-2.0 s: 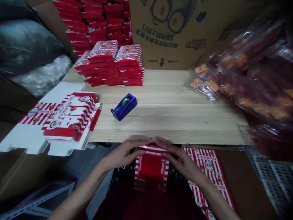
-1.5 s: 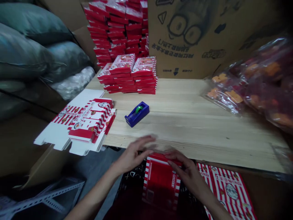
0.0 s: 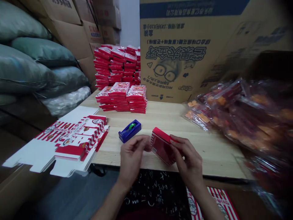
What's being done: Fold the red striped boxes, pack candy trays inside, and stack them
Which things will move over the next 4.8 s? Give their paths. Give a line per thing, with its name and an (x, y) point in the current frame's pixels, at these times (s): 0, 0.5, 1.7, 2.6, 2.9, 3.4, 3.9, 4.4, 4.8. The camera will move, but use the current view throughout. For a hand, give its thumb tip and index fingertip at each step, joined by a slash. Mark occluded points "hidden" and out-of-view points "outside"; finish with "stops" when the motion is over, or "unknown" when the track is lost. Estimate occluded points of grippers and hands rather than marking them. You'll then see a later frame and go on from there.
red striped box: (163, 147) (163, 143) (134, 88) stops
red striped box: (82, 138) (82, 138) hidden (84, 115) (157, 159) (167, 170) (165, 170) (158, 176) (155, 183)
left hand: (145, 137)/(146, 137) (165, 135)/(154, 125) unknown
right hand: (175, 147)/(168, 143) (173, 146)/(166, 135) (138, 98)/(132, 95) (153, 147)/(150, 141) (167, 155)/(161, 149) (176, 160)/(173, 160) (165, 168)/(163, 164) (173, 174)/(167, 160) (167, 178)/(163, 168)

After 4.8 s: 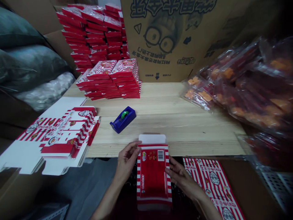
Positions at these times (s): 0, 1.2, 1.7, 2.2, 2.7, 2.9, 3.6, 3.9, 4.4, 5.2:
red striped box: (153, 172) (149, 182) (150, 178) (151, 183) (152, 180) (153, 180) (151, 186) (150, 185) (152, 187) (156, 143)
left hand: (141, 148)/(141, 142) (138, 153)/(139, 157) (143, 149)/(144, 144) (142, 159)/(148, 154) (147, 153)/(152, 149) (147, 152)/(153, 152) (143, 166)/(150, 155) (115, 120)/(115, 123) (114, 120)/(115, 122) (130, 134)/(134, 133)
right hand: (166, 167)/(161, 155) (161, 155)/(161, 155) (160, 151)/(157, 143) (167, 160)/(162, 156) (159, 154)/(154, 149) (158, 153)/(154, 149) (162, 164)/(157, 160) (161, 164)/(157, 161) (163, 167)/(158, 162) (174, 144)/(166, 138)

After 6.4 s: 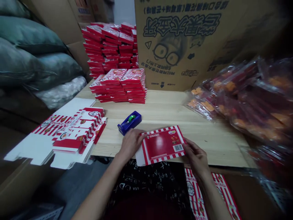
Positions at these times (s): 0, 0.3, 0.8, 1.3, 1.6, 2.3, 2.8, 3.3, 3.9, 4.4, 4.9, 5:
red striped box: (162, 145) (153, 136) (155, 136) (156, 136) (149, 139) (149, 140) (156, 144) (158, 145) (156, 149) (156, 148) (153, 149) (152, 151)
blue tape dispenser: (130, 123) (132, 120) (125, 115) (120, 117) stops
wrapped candy tray: (201, 105) (201, 105) (206, 99) (220, 95) (187, 126) (96, 149) (115, 159) (122, 154) (117, 152) (124, 147) (120, 150) (121, 150)
left hand: (144, 133)/(144, 131) (132, 124)/(128, 114) (132, 120)/(127, 106) (148, 135)/(145, 124) (138, 134)/(156, 140) (91, 154)/(83, 149) (112, 161)/(113, 150) (120, 156)/(125, 143) (116, 151)/(122, 144) (128, 147)/(130, 138) (121, 143)/(125, 142) (126, 144)/(129, 145)
right hand: (183, 142)/(182, 137) (174, 135)/(173, 131) (199, 107)/(202, 102) (250, 99)/(244, 102) (225, 119)/(227, 124) (160, 157)/(147, 129) (159, 160)/(148, 133) (160, 160)/(149, 136) (156, 161)/(148, 136) (154, 160)/(147, 135) (151, 161)/(145, 137) (150, 162)/(143, 138)

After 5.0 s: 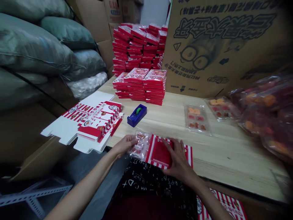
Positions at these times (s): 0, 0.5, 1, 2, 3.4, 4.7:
red striped box: (168, 154) (166, 152) (173, 145) (169, 186) (173, 188) (171, 190)
wrapped candy tray: (141, 147) (143, 141) (170, 133) (170, 171) hidden hidden
left hand: (144, 141)/(145, 143) (144, 143)/(146, 140) (158, 150)/(146, 124) (163, 163)/(165, 159) (172, 171)/(178, 167) (165, 178)/(180, 169)
right hand: (164, 165)/(161, 139) (159, 162)/(161, 136) (161, 159)/(191, 139) (191, 176)/(178, 167) (183, 176)/(178, 167) (185, 184)/(176, 169)

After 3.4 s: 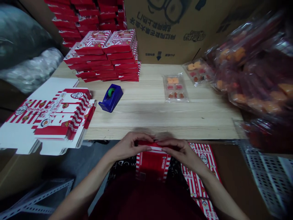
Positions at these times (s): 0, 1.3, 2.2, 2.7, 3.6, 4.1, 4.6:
red striped box: (153, 162) (151, 164) (149, 162) (150, 163) (152, 162) (153, 161) (156, 116)
left hand: (151, 147)/(157, 142) (144, 156)/(157, 144) (139, 152)/(149, 144) (141, 154)/(150, 146) (111, 106)/(102, 98) (105, 97)/(103, 100) unknown
right hand: (162, 148)/(157, 141) (164, 154)/(155, 144) (161, 153)/(152, 144) (162, 158)/(152, 144) (159, 150)/(153, 144) (162, 152)/(156, 145) (170, 119)/(169, 112)

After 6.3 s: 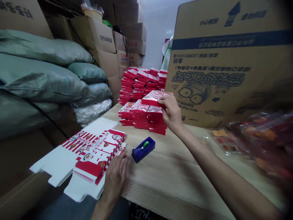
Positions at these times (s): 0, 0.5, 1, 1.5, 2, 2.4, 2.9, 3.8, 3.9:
red striped box: (155, 98) (140, 105) (143, 105) stops
red striped box: (101, 156) (100, 156) (139, 149) outside outside outside outside outside outside
left hand: (126, 162)/(127, 150) (103, 166)/(98, 155) (121, 186)/(128, 167) (171, 196)/(167, 173) (178, 209)/(174, 189) outside outside (169, 191)/(170, 188) (170, 199)/(172, 199)
right hand: (165, 107)/(157, 105) (143, 114)/(139, 110) (153, 168)/(150, 152) outside/(187, 209) outside outside outside/(199, 216) outside/(204, 200) outside/(198, 210)

